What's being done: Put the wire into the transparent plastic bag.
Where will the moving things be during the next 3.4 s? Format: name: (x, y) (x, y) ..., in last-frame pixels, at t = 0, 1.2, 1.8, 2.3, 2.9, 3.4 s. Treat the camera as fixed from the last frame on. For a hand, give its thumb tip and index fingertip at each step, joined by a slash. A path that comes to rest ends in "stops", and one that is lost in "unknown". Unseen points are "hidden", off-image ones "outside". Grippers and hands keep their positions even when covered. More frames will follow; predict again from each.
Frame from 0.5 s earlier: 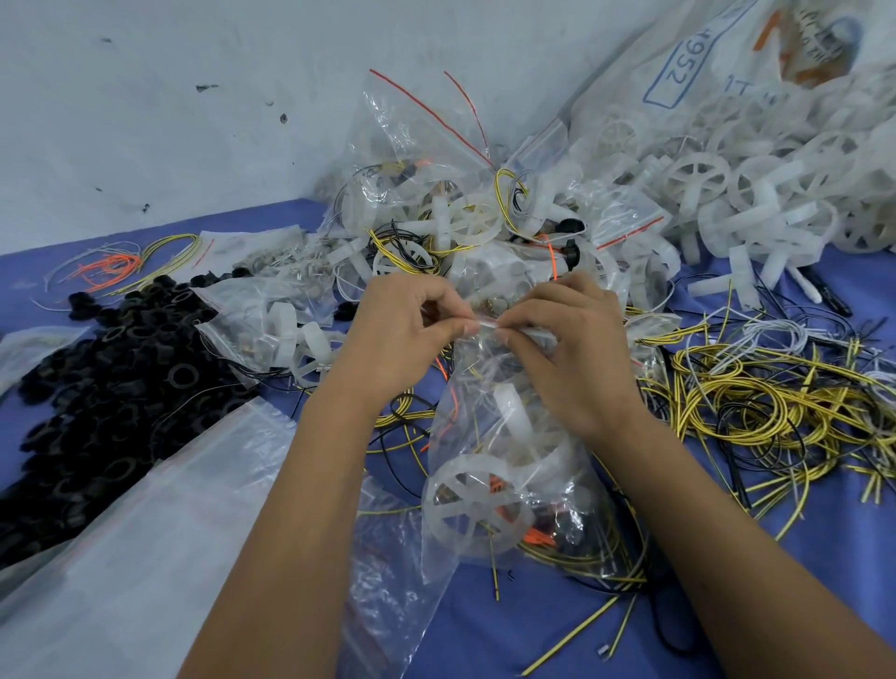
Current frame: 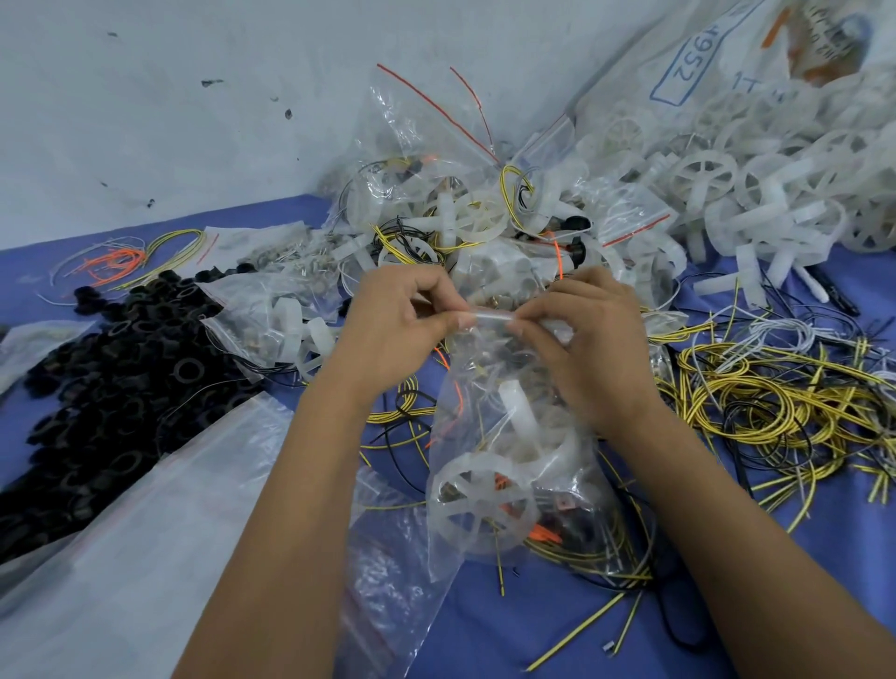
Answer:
clear zip bag of white plastic wheels and wires: (515, 448) (508, 411) (480, 326) (516, 261) (565, 172) (469, 58)
clear red-striped zip bag of parts and coiled wire: (426, 167) (426, 167) (426, 167) (426, 167) (429, 139) (405, 178)
left hand: (467, 323)/(463, 319) (486, 347)/(476, 359) (443, 282)/(460, 291) (421, 246)/(443, 277) (419, 112)/(402, 106) (453, 183)/(438, 164)
right hand: (510, 323)/(517, 322) (601, 248)/(617, 286) (606, 242)/(583, 262) (522, 305)/(531, 300) (568, 180)/(591, 176) (437, 82)/(460, 80)

